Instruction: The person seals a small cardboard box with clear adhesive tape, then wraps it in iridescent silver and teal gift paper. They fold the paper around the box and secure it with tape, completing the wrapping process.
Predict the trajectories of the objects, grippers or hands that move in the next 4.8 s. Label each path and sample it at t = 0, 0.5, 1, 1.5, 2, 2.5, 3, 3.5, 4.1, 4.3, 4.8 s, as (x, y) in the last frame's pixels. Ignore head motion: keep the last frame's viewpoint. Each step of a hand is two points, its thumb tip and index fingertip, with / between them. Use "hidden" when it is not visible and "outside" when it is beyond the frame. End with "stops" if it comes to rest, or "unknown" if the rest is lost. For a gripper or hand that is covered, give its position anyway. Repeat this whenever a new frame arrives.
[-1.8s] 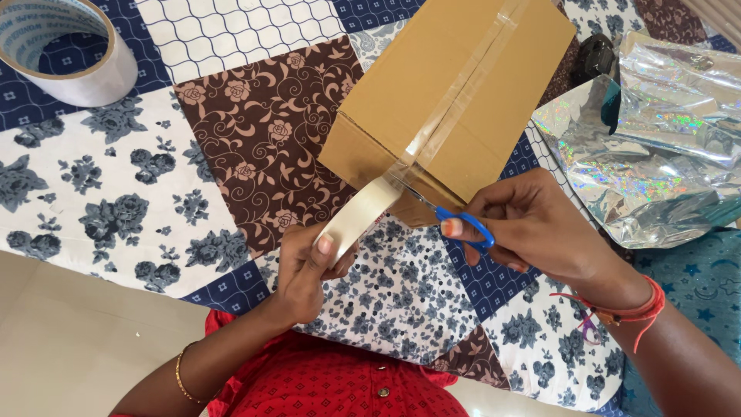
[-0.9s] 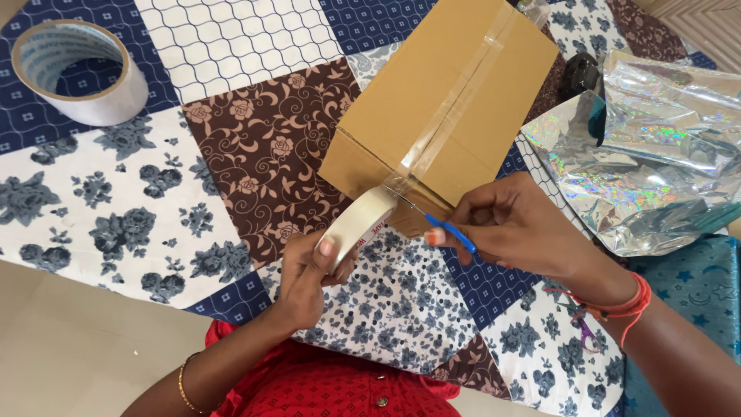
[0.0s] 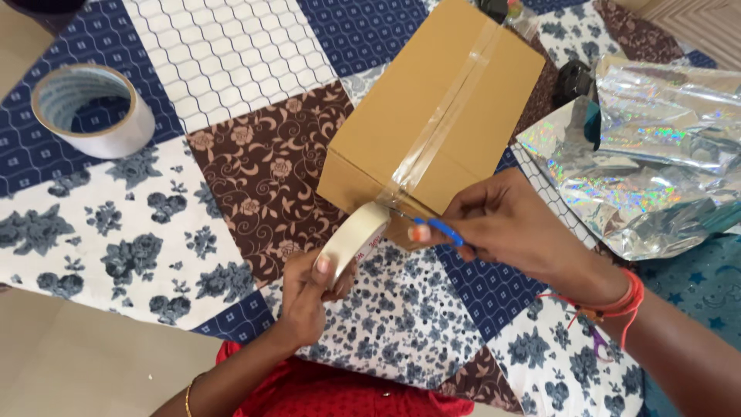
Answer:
narrow clear tape roll: (353, 241) (348, 240) (346, 249) (345, 251) (344, 253) (267, 266) (245, 148) (246, 163) stops
blue-handled scissors: (428, 226) (419, 235) (418, 243) (417, 233) (420, 244) (472, 321) (554, 277) (556, 279) stops
left hand: (317, 258)/(350, 276) (312, 263)/(346, 282) (313, 270)/(344, 290) (311, 271)/(346, 287) (309, 274)/(342, 290) (227, 284)/(258, 300) (261, 196)/(270, 156) (339, 200)/(334, 207) (356, 208)/(358, 208) stops
right hand: (425, 226)/(442, 241) (421, 249)/(425, 240) (420, 253)/(420, 241) (413, 223)/(425, 261) (408, 245)/(416, 270) (465, 334)/(463, 305) (552, 274)/(570, 274) (487, 256)/(512, 254) (379, 219)/(376, 209) (389, 222)/(378, 210) (395, 221)/(382, 208)

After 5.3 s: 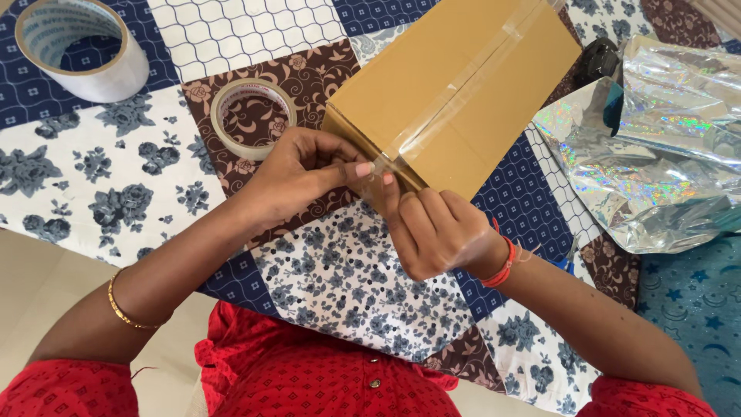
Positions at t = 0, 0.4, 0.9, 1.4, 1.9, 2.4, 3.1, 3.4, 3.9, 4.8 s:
left hand: (365, 170)/(368, 172) (370, 171)/(367, 176) (365, 165)/(362, 166) (360, 157)/(355, 152) (432, 150)/(428, 112) (511, 243)/(486, 126) (478, 237)/(474, 132) (377, 185)/(420, 178) (399, 173)/(437, 176) (403, 186)/(433, 176)
right hand: (408, 187)/(393, 170) (406, 196)/(403, 172) (398, 193)/(402, 170) (382, 223)/(398, 230) (555, 248)/(495, 236) (630, 88)/(622, 89) (552, 2)/outside outside/(550, 0) (537, 5)/(537, 3) outside/(547, 8)

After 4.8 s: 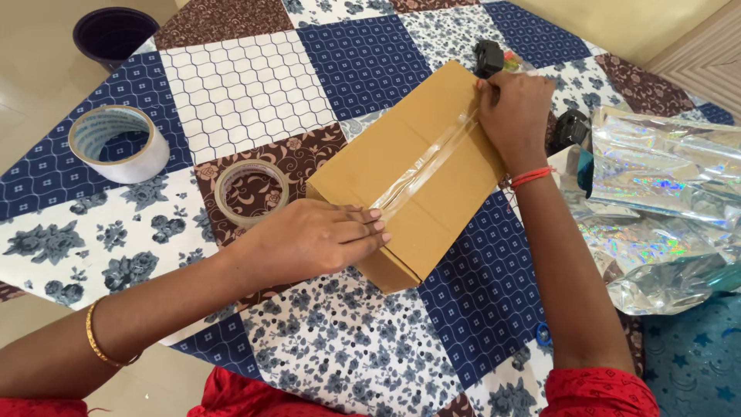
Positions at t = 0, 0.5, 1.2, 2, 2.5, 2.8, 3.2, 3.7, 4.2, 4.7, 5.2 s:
brown cardboard box: (411, 174) (411, 174) (416, 186) (481, 245) (469, 239) (466, 238) (461, 244) (448, 239) (445, 236) (454, 241) (447, 239)
left hand: (356, 243)/(383, 234) (354, 246)/(380, 236) (375, 354)/(354, 270) (394, 248)/(307, 161) (380, 171)/(321, 97) (377, 165)/(342, 105) (353, 144)/(316, 159) (363, 197)/(321, 176) (357, 196)/(317, 186) (365, 204)/(317, 167) (354, 229)/(334, 158)
right hand: (481, 79)/(491, 87) (483, 81)/(491, 84) (490, 83)/(501, 106) (609, 203)/(573, 221) (594, 264)/(561, 263) (596, 256)/(567, 271) (589, 262)/(598, 259) (584, 250)/(583, 262) (563, 252)/(568, 245) (647, 283)/(624, 258) (523, 346)/(621, 288)

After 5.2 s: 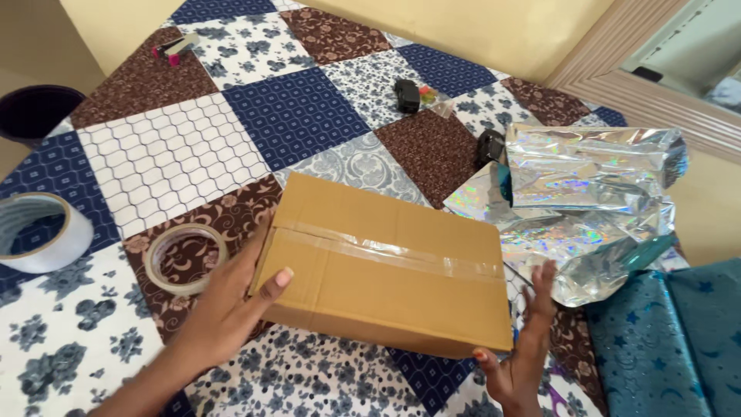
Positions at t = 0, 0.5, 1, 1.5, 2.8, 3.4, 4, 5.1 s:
brown cardboard box: (386, 264) (389, 261) (387, 208) (386, 254) (381, 255) (390, 257) stops
narrow clear tape roll: (186, 258) (186, 258) (186, 258) (186, 258) hidden outside (566, 406) outside
small purple scissors: (555, 382) (555, 382) (555, 382) (555, 382) (555, 382) (555, 382) (555, 382) (592, 403)
left hand: (294, 274)/(268, 213) (308, 313)/(276, 223) (341, 283)/(269, 168) (351, 329)/(275, 220) (261, 310)/(281, 293) outside outside outside
right hand: (473, 349)/(543, 273) (438, 351)/(511, 277) (444, 294)/(514, 218) (450, 335)/(515, 263) (432, 330)/(482, 261) (541, 394)/(527, 382) (578, 393)/(585, 392) outside/(593, 391)

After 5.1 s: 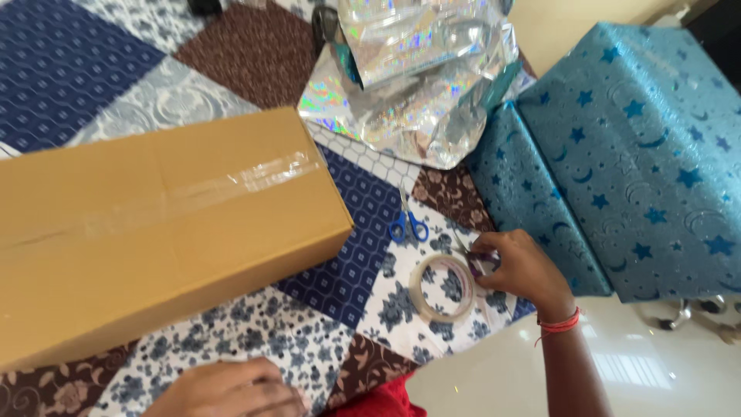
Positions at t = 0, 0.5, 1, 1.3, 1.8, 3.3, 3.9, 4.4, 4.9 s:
brown cardboard box: (162, 229) (162, 229) (162, 229) (157, 252) (155, 262) (174, 351) stops
small purple scissors: (475, 258) (465, 216) (444, 237) stops
iridescent silver and teal gift paper: (415, 75) (415, 75) (415, 75) (424, 64) (421, 66) (225, 35) (120, 98) (67, 154) outside
clear plastic packet with orange label: hidden hidden hidden hidden hidden (346, 119) (346, 68) (335, 72) (335, 79)
left hand: (288, 412)/(298, 402) (224, 404)/(247, 374) (33, 413)/outside (108, 365)/outside (109, 358)/(11, 272) outside outside outside outside
right hand: (482, 279)/(476, 246) (469, 242)/(472, 215) (445, 189)/(439, 172) (357, 119)/(354, 62) (383, 54)/(375, 51) outside (345, 143)/(359, 102) (379, 114)/(358, 92) (368, 92)/(378, 93)

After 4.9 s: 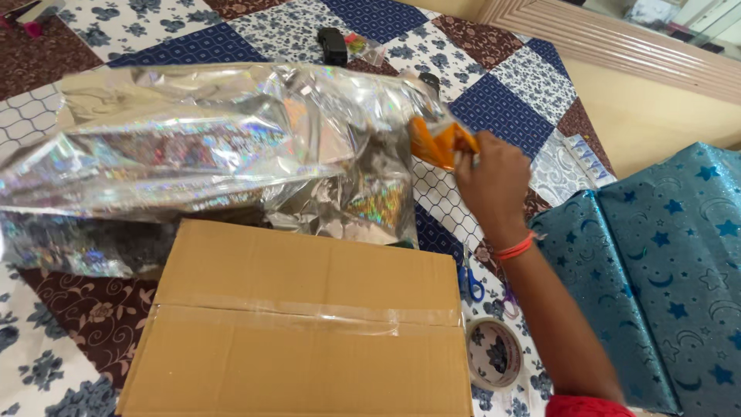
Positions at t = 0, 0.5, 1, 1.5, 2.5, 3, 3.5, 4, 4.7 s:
iridescent silver and teal gift paper: (226, 156) (183, 123) (178, 119) (156, 125) (218, 84) (236, 87) (243, 93) (248, 94) (258, 100)
clear plastic packet with orange label: (438, 130) (370, 140) (369, 158) (370, 185) (339, 175) (345, 197) (339, 196) (344, 180) (327, 203)
left hand: (172, 90)/(144, 11) (304, 110)/(326, 80) (295, 112)/(317, 101) (302, 135)/(306, 128) (330, 170)/(305, 109) (317, 164)/(284, 101) (295, 159)/(276, 110) (276, 204)/(285, 114) (369, 168)/(339, 157)
right hand: (464, 146)/(472, 150) (392, 155)/(403, 152) (381, 173)/(388, 134) (339, 165)/(351, 144) (357, 122)/(355, 105) (343, 148)/(341, 128) (353, 156)/(347, 132) (392, 83)/(381, 65) (374, 105)/(379, 95)

